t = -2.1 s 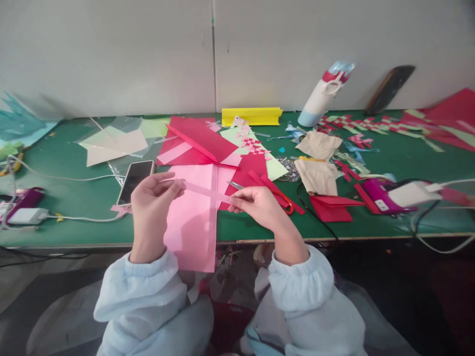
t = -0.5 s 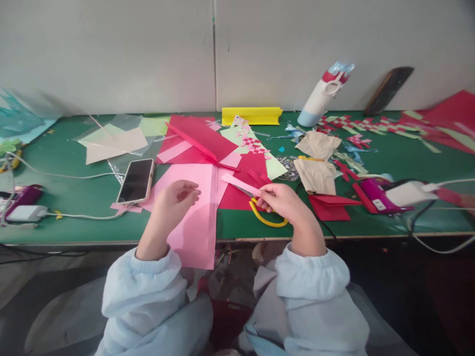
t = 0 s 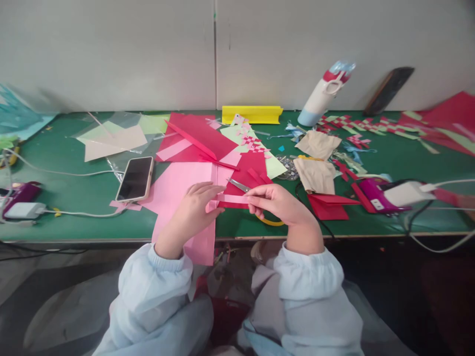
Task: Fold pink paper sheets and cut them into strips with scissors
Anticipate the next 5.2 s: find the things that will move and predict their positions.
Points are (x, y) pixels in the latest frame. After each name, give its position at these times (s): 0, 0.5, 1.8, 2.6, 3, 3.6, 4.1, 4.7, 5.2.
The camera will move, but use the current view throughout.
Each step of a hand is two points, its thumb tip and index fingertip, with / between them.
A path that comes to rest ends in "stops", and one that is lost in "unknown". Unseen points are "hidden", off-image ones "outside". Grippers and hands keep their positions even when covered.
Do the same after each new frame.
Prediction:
narrow pink paper strip: (234, 199) (232, 193) (236, 193) (276, 153) (250, 173) stops
creased pink paper sheet: (195, 223) (195, 223) (195, 223) (195, 223) (195, 223) (195, 223) (178, 235) (225, 251) (227, 255)
left hand: (222, 207)/(227, 190) (219, 200)/(224, 189) (213, 199)/(214, 209) (210, 199)/(211, 200) (194, 199)/(197, 193) (202, 218)/(208, 214) (176, 215)/(181, 206) (175, 210)/(180, 202) (168, 207)/(178, 197)
right hand: (245, 199)/(242, 203) (249, 193)/(242, 191) (254, 181)/(255, 188) (294, 162)/(295, 159) (265, 181)/(263, 179) (238, 215)/(242, 219) (215, 252)/(218, 257) (276, 225)/(275, 230) (283, 227)/(282, 229)

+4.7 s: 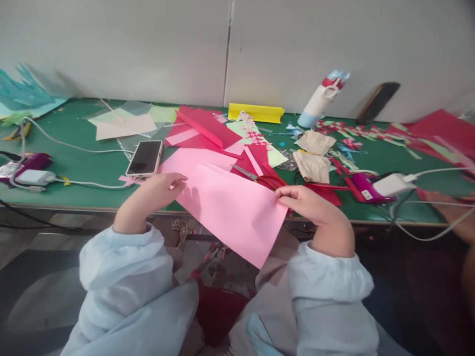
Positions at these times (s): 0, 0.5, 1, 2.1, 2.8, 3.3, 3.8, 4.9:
creased pink paper sheet: (233, 209) (233, 216) (229, 213) (226, 205) (227, 204) (227, 203) (227, 202) (224, 198)
left hand: (184, 184)/(187, 180) (176, 183)/(185, 177) (190, 179)/(185, 181) (174, 176)/(170, 178) (174, 177)/(171, 178) (179, 179)/(174, 176) (178, 180)/(174, 173) (179, 175)/(173, 181)
right hand: (277, 202)/(276, 207) (283, 206)/(281, 209) (279, 205)/(276, 209) (280, 193)/(281, 199) (280, 192)/(280, 197) (275, 187)/(276, 191) (277, 185)/(274, 185) (275, 187)/(274, 182)

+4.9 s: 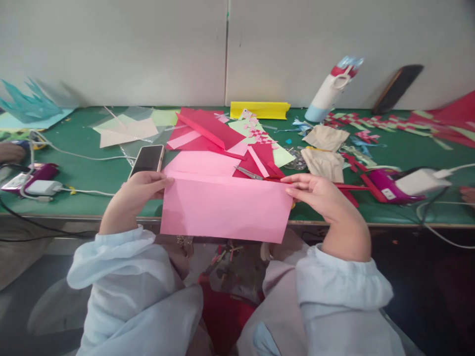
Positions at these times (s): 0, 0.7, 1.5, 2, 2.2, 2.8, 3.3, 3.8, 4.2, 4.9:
creased pink paper sheet: (226, 206) (226, 206) (225, 207) (226, 208) (229, 210) (228, 215) (230, 220) (232, 221) (227, 227) (216, 218)
left hand: (179, 181)/(174, 187) (178, 184)/(173, 185) (180, 184)/(173, 182) (181, 183)/(178, 182) (184, 184)/(181, 186) (187, 186)/(182, 188) (192, 191)/(188, 193) (209, 199)/(189, 200) (207, 201)/(191, 203) (207, 196)/(202, 203)
right hand: (282, 190)/(280, 184) (281, 190)/(280, 185) (279, 197)/(279, 187) (276, 198)/(275, 192) (272, 198)/(273, 195) (265, 200)/(265, 202) (245, 204)/(246, 206) (232, 200)/(236, 205) (222, 197)/(228, 201) (211, 200)/(213, 200)

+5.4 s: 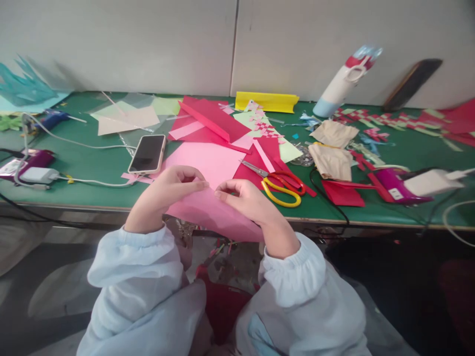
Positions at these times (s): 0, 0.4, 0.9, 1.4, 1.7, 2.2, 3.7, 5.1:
creased pink paper sheet: (217, 212) (212, 212) (204, 211) (198, 209) (195, 208) (200, 208) (208, 194) (206, 197)
left hand: (209, 184)/(203, 191) (194, 179)/(189, 183) (174, 173)/(166, 176) (159, 169)/(154, 173) (155, 170)/(150, 172) (164, 170)/(162, 173) (221, 208)/(223, 191) (177, 193)/(170, 208)
right hand: (215, 195)/(214, 197) (218, 199)/(218, 200) (229, 207)/(230, 209) (247, 211)/(247, 213) (259, 214)/(260, 216) (258, 216)/(253, 213) (284, 195)/(286, 187) (276, 194)/(282, 190)

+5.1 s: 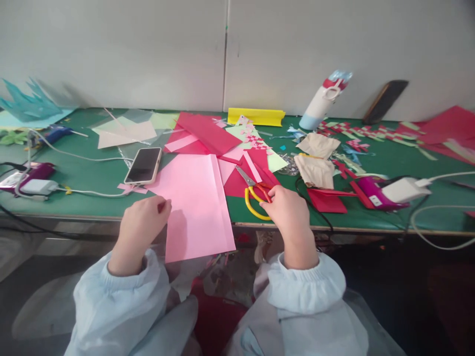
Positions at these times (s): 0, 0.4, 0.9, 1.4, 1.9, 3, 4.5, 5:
creased pink paper sheet: (197, 206) (197, 206) (199, 204) (206, 193) (214, 192) (212, 217) (217, 214) (218, 217)
left hand: (169, 202)/(163, 217) (164, 212)/(157, 231) (176, 224)/(175, 235) (181, 225)/(183, 226) (184, 229)/(186, 232) (168, 202)/(176, 202) (180, 209)/(186, 206) (187, 225)/(196, 216)
right hand: (264, 203)/(270, 198) (265, 194)/(267, 195) (241, 204)/(240, 207) (235, 198)/(238, 202) (236, 197)/(246, 205) (248, 236)/(256, 244) (268, 188)/(264, 189) (244, 184)/(240, 189)

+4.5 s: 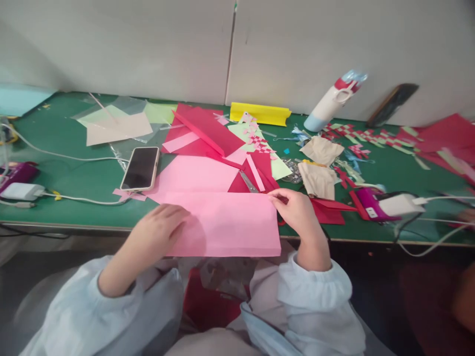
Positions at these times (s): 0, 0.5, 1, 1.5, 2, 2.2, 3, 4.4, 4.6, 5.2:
left hand: (183, 221)/(188, 216) (190, 236)/(199, 225) (189, 232)/(195, 217) (189, 223)/(189, 203) (193, 223)/(185, 204) (193, 223)/(182, 204) (192, 222)/(182, 204) (192, 222)/(184, 204) (192, 222)/(183, 204) (195, 220)/(190, 203)
right hand: (272, 199)/(268, 199) (249, 195)/(244, 198) (207, 200)/(202, 198) (205, 207)/(204, 207) (205, 208)/(203, 207) (205, 207)/(203, 207) (205, 205)/(203, 207) (210, 204)/(210, 208) stops

